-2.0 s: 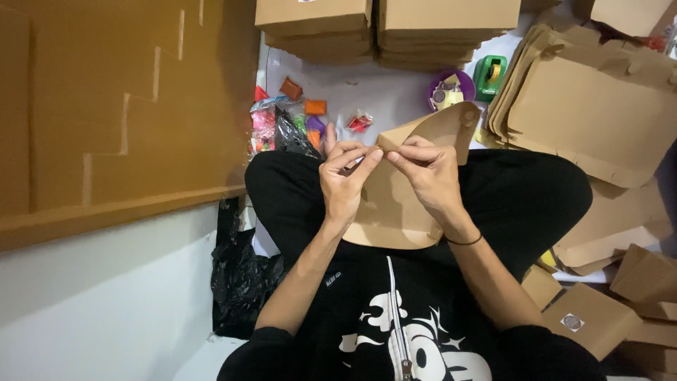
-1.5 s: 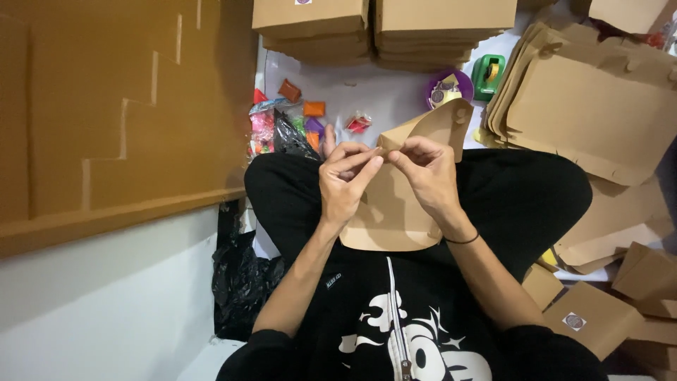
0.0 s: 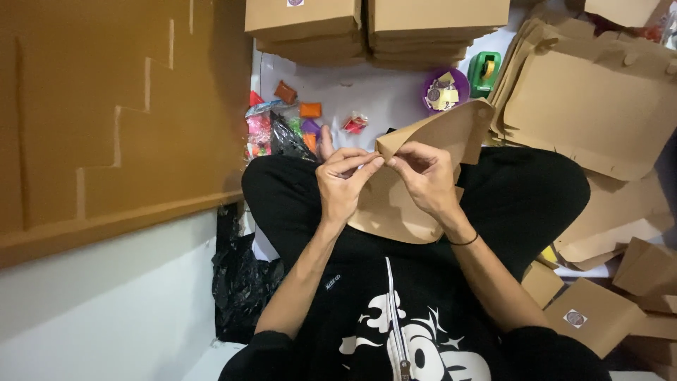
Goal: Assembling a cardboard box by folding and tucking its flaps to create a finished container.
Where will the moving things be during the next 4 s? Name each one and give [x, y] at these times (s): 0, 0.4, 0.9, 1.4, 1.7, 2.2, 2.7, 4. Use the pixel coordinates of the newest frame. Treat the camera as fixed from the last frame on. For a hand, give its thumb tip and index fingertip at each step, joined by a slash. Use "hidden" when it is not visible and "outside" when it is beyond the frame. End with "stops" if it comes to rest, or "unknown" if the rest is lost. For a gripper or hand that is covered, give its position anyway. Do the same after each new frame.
left hand: [383, 160]/[379, 151] [388, 167]/[384, 159] [387, 163]/[381, 159] [382, 164]/[378, 159] [388, 168]/[382, 163] [388, 177]/[380, 169] [387, 175]/[380, 170] [392, 167]/[385, 169]
right hand: [387, 159]/[388, 157] [391, 164]/[388, 166] [392, 167]/[392, 157] [388, 163]/[387, 170] [391, 167]/[392, 166] [391, 174]/[393, 176] [397, 176]/[399, 178] [397, 174]/[393, 173]

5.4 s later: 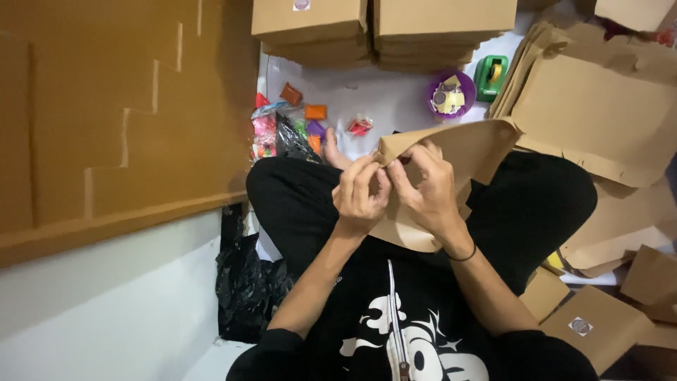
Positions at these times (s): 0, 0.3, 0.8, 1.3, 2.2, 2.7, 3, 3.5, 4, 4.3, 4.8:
brown cardboard clamshell box: [423, 180] [423, 181] [428, 184] [411, 187] [399, 192] [398, 190] [399, 191] [399, 191] [398, 190] [400, 193] [408, 192]
left hand: [380, 164]/[379, 162] [378, 164]/[379, 160] [380, 161]/[383, 156] [392, 158]/[386, 142] [373, 161]/[368, 169] [383, 162]/[381, 157] [380, 157]/[377, 158] [381, 159]/[377, 161] [377, 162]/[374, 160] [379, 172]/[375, 170] [379, 169]/[374, 163]
right hand: [393, 162]/[398, 166] [391, 163]/[394, 159] [387, 160]/[389, 155] [395, 157]/[394, 153] [382, 169]/[385, 169] [387, 162]/[390, 163] [386, 161]/[389, 168] [387, 161]/[392, 167] [387, 167]/[387, 163] [378, 172]/[381, 166] [380, 177]/[390, 170]

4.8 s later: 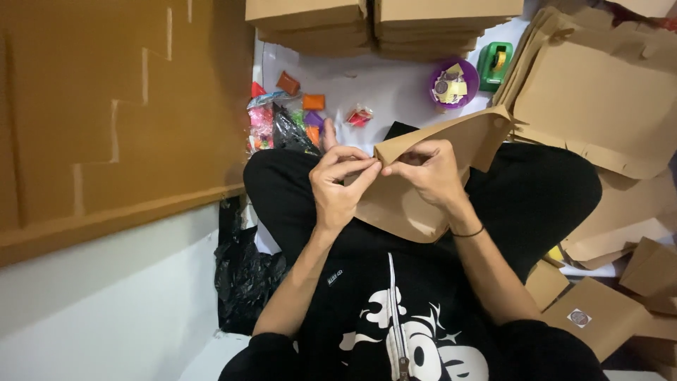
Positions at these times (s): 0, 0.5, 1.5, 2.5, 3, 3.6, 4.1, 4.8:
brown cardboard clamshell box: [410, 186] [409, 184] [433, 171] [432, 171] [431, 172] [429, 173] [431, 178] [405, 167]
left hand: [381, 163]/[376, 157] [379, 164]/[374, 161] [369, 156]/[361, 139] [364, 154]/[359, 129] [357, 152]/[354, 121] [363, 150]/[357, 114] [350, 151]/[351, 117] [338, 124]/[327, 83]
right hand: [381, 171]/[391, 163] [380, 164]/[380, 159] [394, 156]/[384, 154] [373, 139]/[368, 139] [376, 141]/[364, 144] [373, 144]/[364, 146] [360, 137]/[361, 140] [479, 124]/[468, 85]

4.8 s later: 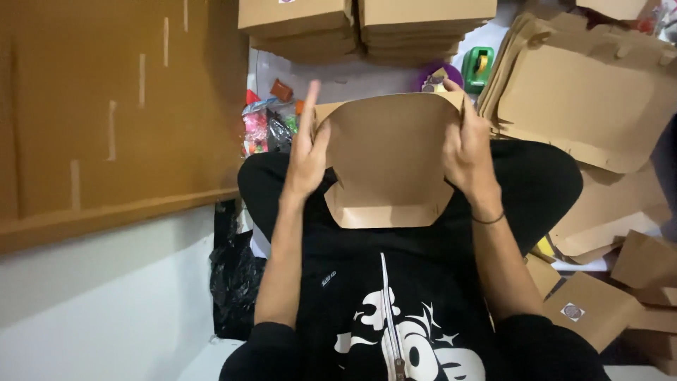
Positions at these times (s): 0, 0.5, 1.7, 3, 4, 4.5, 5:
brown cardboard clamshell box: [389, 159] [388, 159] [392, 168] [365, 109] [353, 145] [390, 165] [401, 164]
left hand: [325, 120]/[314, 82] [322, 117]/[314, 77] [322, 100]/[338, 86] [333, 125]/[342, 130] [312, 201]/[313, 222] [390, 136]/[367, 130] [412, 151]/[389, 142]
right hand: [456, 115]/[444, 79] [460, 106]/[440, 82] [451, 96]/[459, 53] [504, 65]/[434, 85] [456, 138]/[446, 124] [446, 167]/[424, 159] [440, 154]/[448, 145]

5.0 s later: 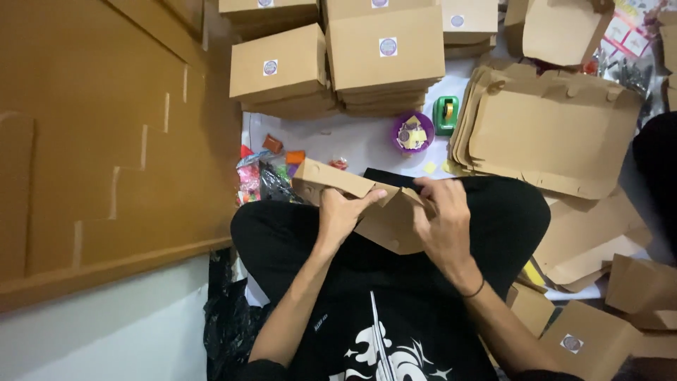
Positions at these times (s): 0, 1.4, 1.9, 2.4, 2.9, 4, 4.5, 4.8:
brown cardboard clamshell box: [377, 206] [364, 194] [361, 174] [372, 199] [373, 199] [378, 234] [363, 227] [342, 218]
left hand: [385, 194]/[366, 187] [382, 203]/[377, 184] [271, 218]/[262, 177] [319, 202]/[321, 181] [316, 203]/[325, 191] [331, 215]/[333, 209] [328, 234]/[304, 208] [324, 238]/[293, 222]
right hand: [410, 195]/[416, 187] [424, 183]/[420, 179] [462, 179]/[457, 175] [480, 180]/[453, 143] [430, 158]/[423, 136] [405, 220]/[397, 195] [386, 201]/[379, 190] [362, 207]/[357, 191]

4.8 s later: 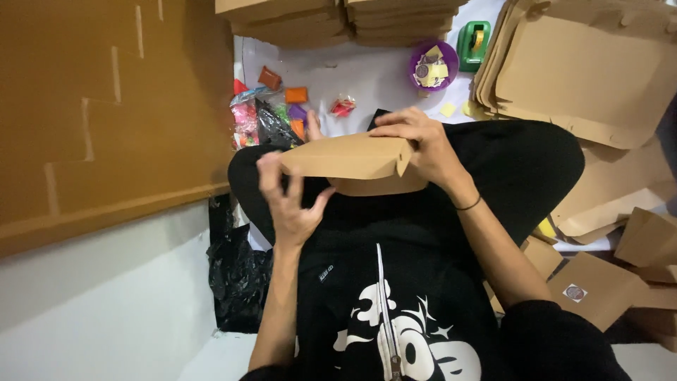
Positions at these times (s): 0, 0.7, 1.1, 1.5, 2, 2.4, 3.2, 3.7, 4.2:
brown cardboard clamshell box: [354, 164] [373, 146] [356, 143] [361, 145] [359, 158] [356, 169] [349, 164] [347, 168] [344, 168]
left hand: [332, 186]/[299, 167] [342, 135]/[329, 118] [405, 124]/[390, 132] [400, 129]/[391, 129] [396, 155]/[384, 139] [398, 165]/[396, 154] [386, 152]/[376, 143] [397, 160]/[394, 160] [386, 160]/[379, 148]
right hand: [378, 152]/[373, 132] [428, 133]/[429, 127] [416, 143]/[413, 139] [420, 143]/[425, 128] [419, 140]/[430, 136] [416, 136]/[426, 134] [396, 150]/[408, 138] [404, 150]/[406, 147] [395, 153]/[397, 140]

